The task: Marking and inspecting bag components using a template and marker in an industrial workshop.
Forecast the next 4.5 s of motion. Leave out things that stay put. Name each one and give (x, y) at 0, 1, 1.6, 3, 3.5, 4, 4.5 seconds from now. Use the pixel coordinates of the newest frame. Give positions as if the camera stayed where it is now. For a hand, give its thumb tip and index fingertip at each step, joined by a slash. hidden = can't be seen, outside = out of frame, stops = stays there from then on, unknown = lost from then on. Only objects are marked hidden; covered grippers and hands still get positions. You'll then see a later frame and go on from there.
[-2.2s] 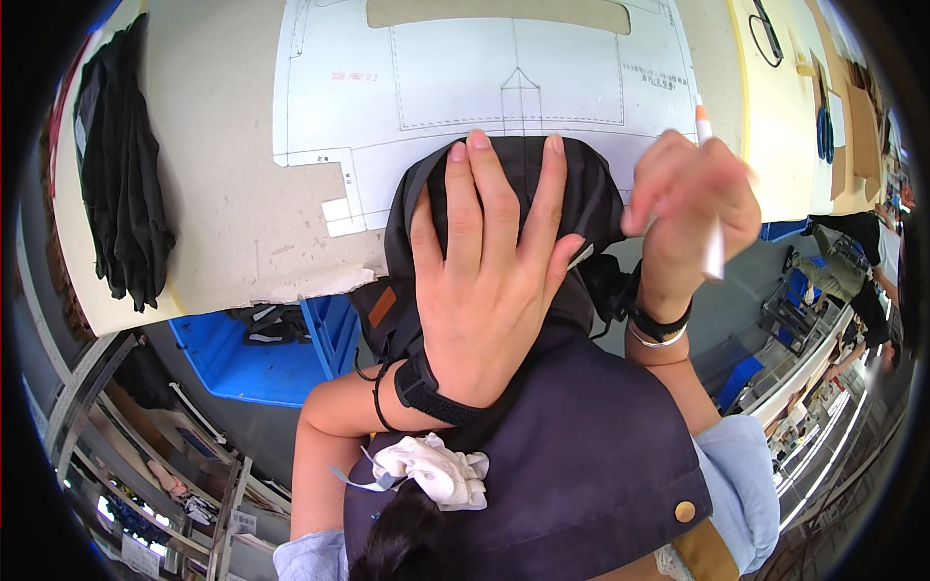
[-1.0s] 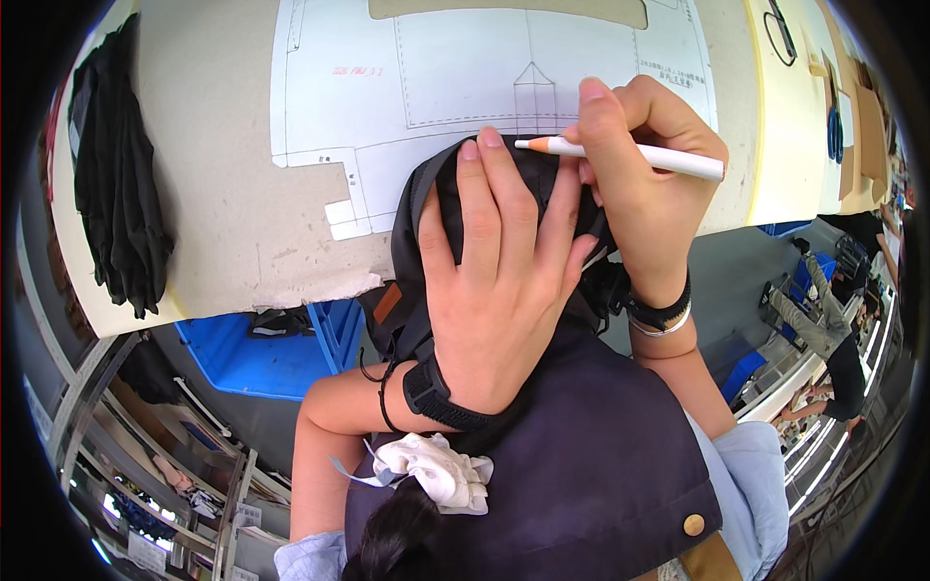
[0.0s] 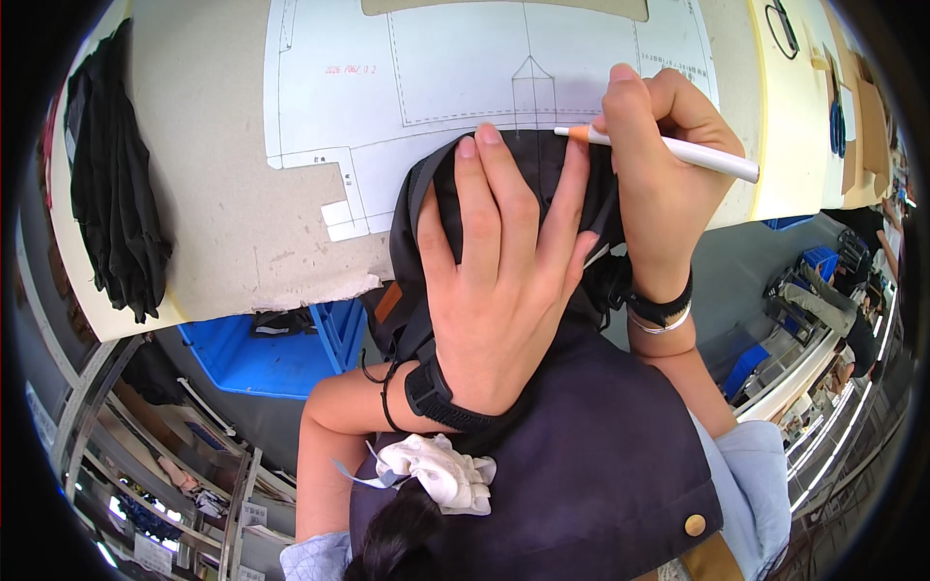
white marking pencil: (658, 148) (682, 129) (701, 250) hidden hidden (671, 242) (643, 156)
black fabric pouch with gray strip: (510, 227) (514, 237) (590, 416) (840, 337) (884, 393) (540, 341) (528, 295)
right hand: (608, 75)/(622, 136) (665, 49)/(633, 59) (603, 294)/(660, 186) unknown

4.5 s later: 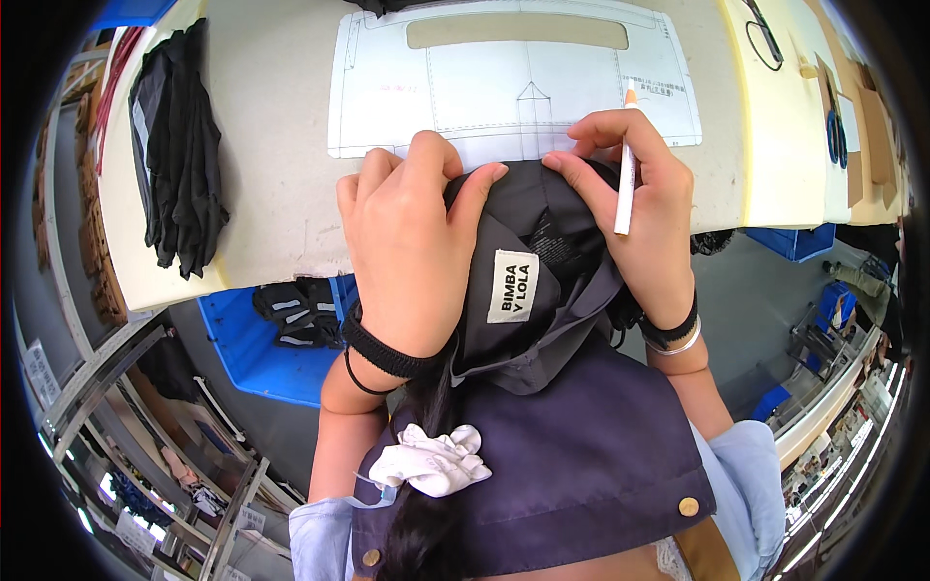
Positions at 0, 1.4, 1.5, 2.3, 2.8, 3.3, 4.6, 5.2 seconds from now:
white marking pencil: (628, 157) (636, 160) (637, 161) (672, 149) (611, 163) (606, 162) (649, 154) (675, 148)
black fabric pouch with gray strip: (535, 273) (539, 234) (539, 234) (541, 233) (535, 235) (533, 237) (535, 233) (544, 238)
left hand: (487, 172)/(455, 175) (567, 247)/(536, 167) (571, 249)/(542, 167) (571, 242)/(571, 171) (574, 243)/(559, 193) (576, 244)/(558, 192) (574, 246)/(571, 181) (511, 218)/(499, 178)
right hand: (562, 161)/(582, 132) (582, 161)/(584, 130) (588, 161)/(585, 131) (617, 125)/(616, 93) (562, 111)/(583, 161) (552, 118)/(577, 162) (590, 93)/(603, 137) (634, 94)/(640, 80)

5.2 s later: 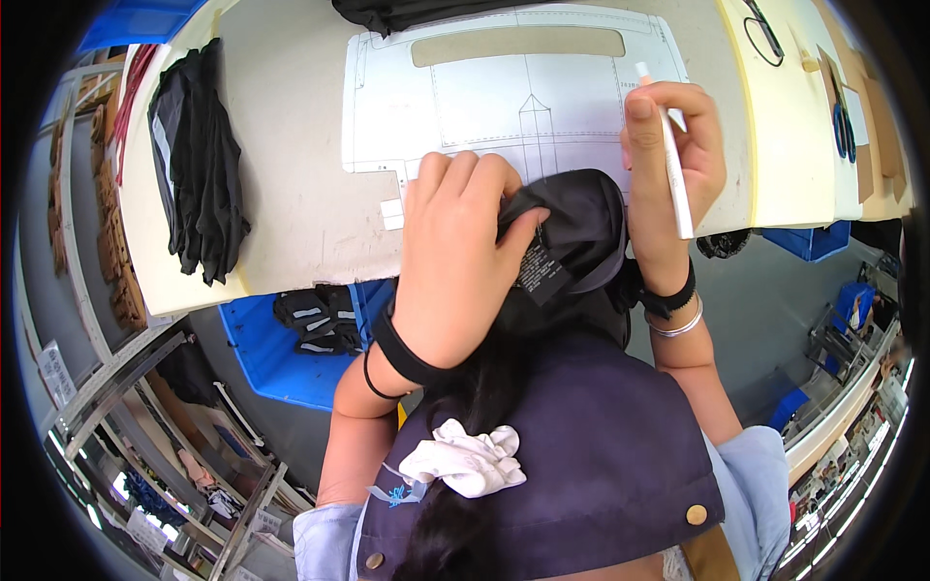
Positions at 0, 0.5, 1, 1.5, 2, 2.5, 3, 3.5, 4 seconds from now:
white marking pencil: (670, 151) (700, 241) (682, 147) hidden outside outside hidden hidden hidden
black fabric pouch with gray strip: (549, 244) (375, 154) (360, 130) outside outside outside outside (297, 46) (53, 224)
stack of black fabric pouches: (429, 10) (429, 10) (429, 10) (429, 10) (429, 10) outside hidden hidden hidden
left hand: (518, 226)/(504, 188) (259, 176)/(244, 159) (175, 348)/(107, 308) unknown
right hand: (627, 100)/(633, 86) (568, 260)/(655, 172) (595, 163)/(617, 102) unknown

